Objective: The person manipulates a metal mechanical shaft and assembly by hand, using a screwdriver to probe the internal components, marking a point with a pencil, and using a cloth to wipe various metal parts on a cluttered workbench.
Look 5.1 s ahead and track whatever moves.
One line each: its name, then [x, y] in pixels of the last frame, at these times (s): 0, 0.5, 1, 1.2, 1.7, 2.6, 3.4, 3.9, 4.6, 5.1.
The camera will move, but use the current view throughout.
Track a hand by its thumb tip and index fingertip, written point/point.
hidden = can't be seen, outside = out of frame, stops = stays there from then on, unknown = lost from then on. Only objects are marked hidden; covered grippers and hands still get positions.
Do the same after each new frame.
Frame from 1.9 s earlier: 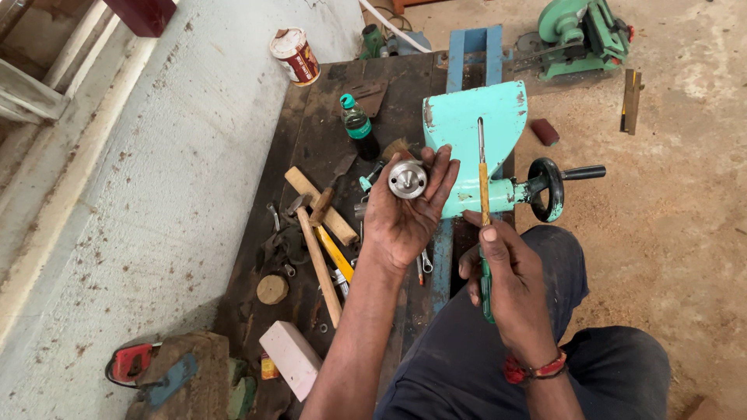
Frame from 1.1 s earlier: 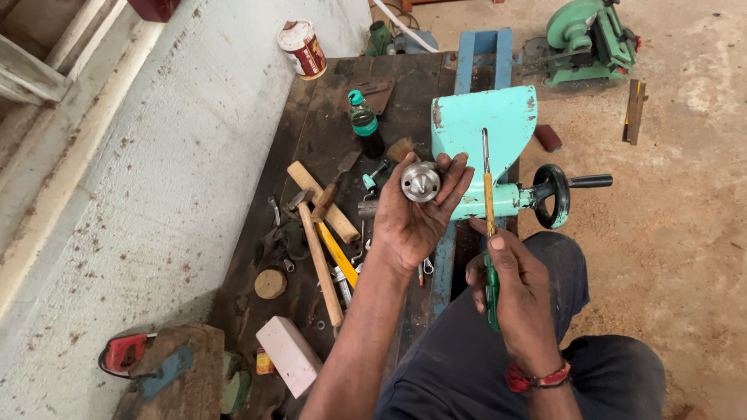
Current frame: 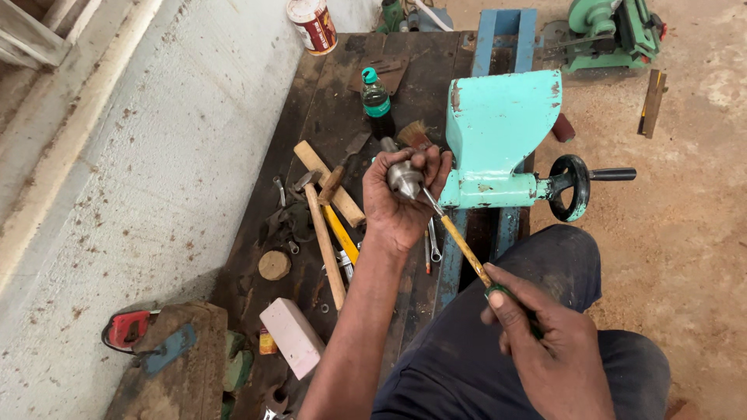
steel lathe center with pointed tip: [402, 171] [399, 167] [408, 163] [395, 169] [375, 170] [364, 188] [431, 160] [465, 172] [446, 169] [399, 165]
green-handled screwdriver: [480, 271] [470, 271] [467, 261] [462, 267] [442, 252] [469, 237] [490, 107] [537, 120] [517, 145] [520, 240]
left hand: [402, 152]/[408, 160] [408, 155]/[408, 155] [418, 154]/[420, 156] [405, 160]/[405, 162] [385, 162]/[387, 164] [358, 164]/[361, 165] [410, 130]/[439, 136] [446, 139]/[489, 154] [425, 136]/[507, 131] [385, 137]/[411, 151]
right hand: [493, 294]/[494, 267] [488, 300]/[484, 279] [474, 295]/[482, 264] [476, 292]/[472, 273] [447, 276]/[453, 251] [486, 263]/[483, 256] [463, 172]/[491, 152] [498, 187]/[532, 162] [511, 200]/[523, 183] [542, 292]/[551, 251]

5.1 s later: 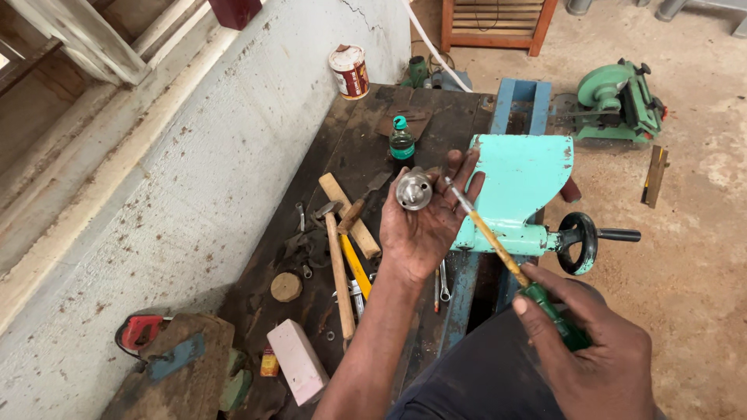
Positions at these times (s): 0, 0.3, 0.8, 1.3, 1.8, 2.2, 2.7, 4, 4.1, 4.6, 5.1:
steel lathe center with pointed tip: [414, 190] [402, 185] [390, 223] [378, 237] [407, 235] [464, 229] [494, 227] [446, 202] [443, 202] [374, 188] [398, 255]
green-handled screwdriver: [511, 264] [521, 257] [501, 245] [494, 225] [495, 213] [563, 267] [597, 280] [552, 275] [546, 275] [416, 300] [374, 311]
left hand: [404, 167]/[427, 178] [405, 172]/[422, 180] [353, 222]/[439, 186] [346, 222]/[433, 177] [362, 199]/[444, 170] [402, 159]/[497, 157] [424, 163]/[522, 156] [436, 172]/[493, 175] [432, 171]/[487, 175] [352, 182]/[371, 197] [389, 250]/[392, 249]
right hand: [528, 309]/[537, 275] [532, 297]/[541, 275] [495, 284]/[495, 268] [472, 272]/[479, 261] [457, 265]/[476, 250] [578, 305]/[560, 292] [608, 314]/[589, 297] [561, 304]/[547, 290] [554, 300]/[541, 287] [416, 301]/[423, 302] [426, 252]/[420, 263]

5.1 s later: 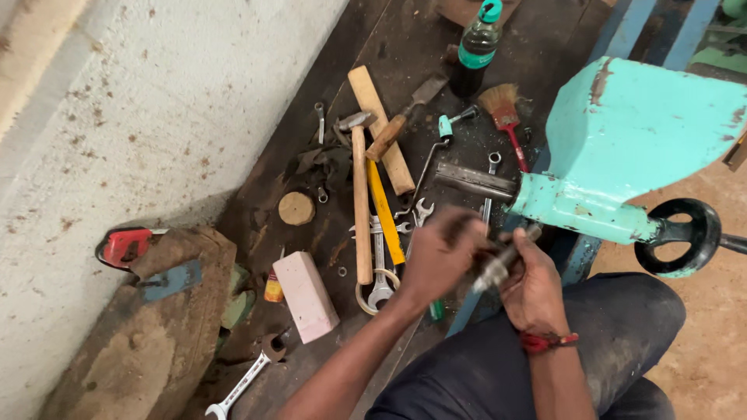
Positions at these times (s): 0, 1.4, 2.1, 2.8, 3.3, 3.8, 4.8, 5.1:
steel lathe center with pointed tip: [504, 260] [497, 249] [467, 221] [445, 222] stops
left hand: [480, 229]/[479, 221] [472, 171]/[471, 185] [400, 139]/[450, 175] [392, 142]/[441, 173] [435, 138]/[473, 173] [436, 150]/[451, 164] [370, 155]/[406, 162] [382, 199]/[378, 193]
right hand: [520, 231]/[503, 238] [482, 238]/[477, 251] [456, 224]/[465, 220] [467, 224]/[461, 220] [474, 217]/[467, 210] [477, 221]/[470, 213] [472, 224]/[464, 220] [479, 221]/[472, 218]

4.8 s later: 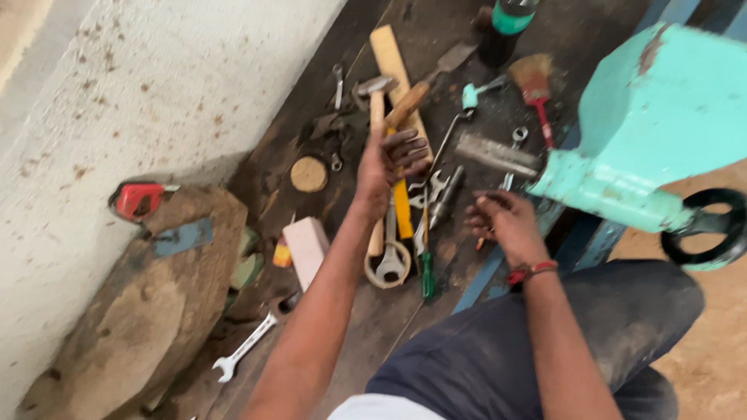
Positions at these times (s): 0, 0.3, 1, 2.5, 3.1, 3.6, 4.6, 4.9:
dirty olive cloth rag: [335, 132] [335, 132] [362, 120] [474, 224] [460, 211] [443, 205] stops
left hand: [376, 124]/[415, 132] [389, 172]/[386, 165] [358, 134]/[347, 136] [456, 221]/[446, 242] [464, 209]/[468, 197] [452, 201]/[438, 221] [439, 214]/[450, 174] [427, 195]/[444, 179]
right hand: [483, 198]/[475, 194] [491, 195]/[484, 191] [494, 202]/[487, 197] [551, 210]/[522, 188] [470, 204]/[457, 225] [460, 193]/[438, 214] [470, 200]/[470, 196] [481, 198]/[498, 185]

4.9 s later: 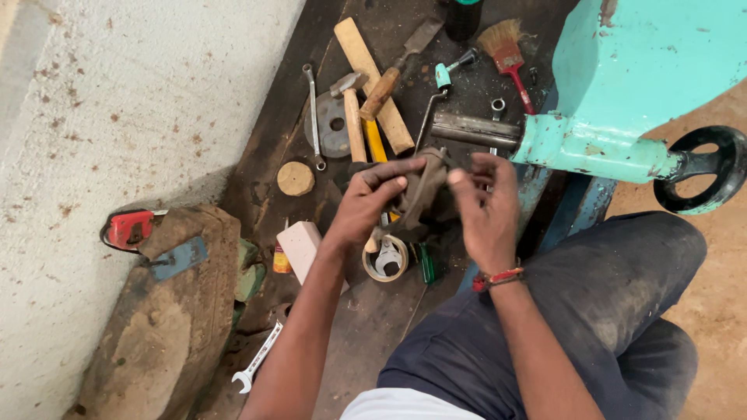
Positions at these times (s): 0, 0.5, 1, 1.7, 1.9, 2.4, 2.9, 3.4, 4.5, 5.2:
dirty olive cloth rag: [423, 192] [417, 182] [433, 195] [423, 166] [424, 161] [399, 164] [405, 165] [414, 151] [421, 156] [434, 152]
left hand: [406, 181]/[421, 162] [350, 145]/[352, 130] [386, 175]/[400, 180] [433, 122]/[440, 125] [435, 107]/[440, 117] [378, 131]/[377, 130] [379, 123]/[398, 134] [420, 94]/[425, 116] [444, 114]/[436, 134] [449, 101]/[461, 119]
right hand: [460, 176]/[476, 161] [487, 171]/[483, 166] [491, 164]/[481, 163] [444, 175]/[440, 168] [435, 180]/[437, 173] [445, 183]/[443, 184] [443, 186]/[437, 186] [446, 169]/[429, 171] [464, 168]/[442, 166] [485, 159]/[443, 161]

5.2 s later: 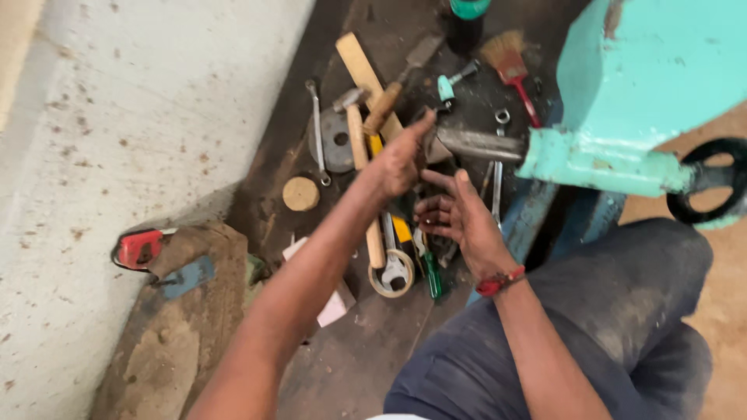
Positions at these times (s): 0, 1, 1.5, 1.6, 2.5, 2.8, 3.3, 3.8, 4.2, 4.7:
dirty olive cloth rag: [418, 163] [410, 152] [401, 162] [402, 157] [396, 158] [409, 127] [407, 134] [407, 160] [408, 159] [401, 205]
left hand: [428, 112]/[442, 129] [427, 136]/[429, 129] [418, 142]/[416, 143] [423, 139]/[416, 140] [405, 135]/[407, 143] [393, 147]/[403, 128] [430, 160]/[439, 148] [429, 151]/[420, 145] [399, 171]/[393, 142] [377, 209]/[387, 200]
right hand: [463, 173]/[424, 175] [489, 163]/[438, 154] [500, 162]/[442, 164] [503, 161]/[446, 165] [509, 163]/[449, 159] [499, 165]/[460, 139] [465, 164]/[458, 139] [486, 166]/[448, 157] [490, 171]/[459, 158] [410, 228]/[403, 210]

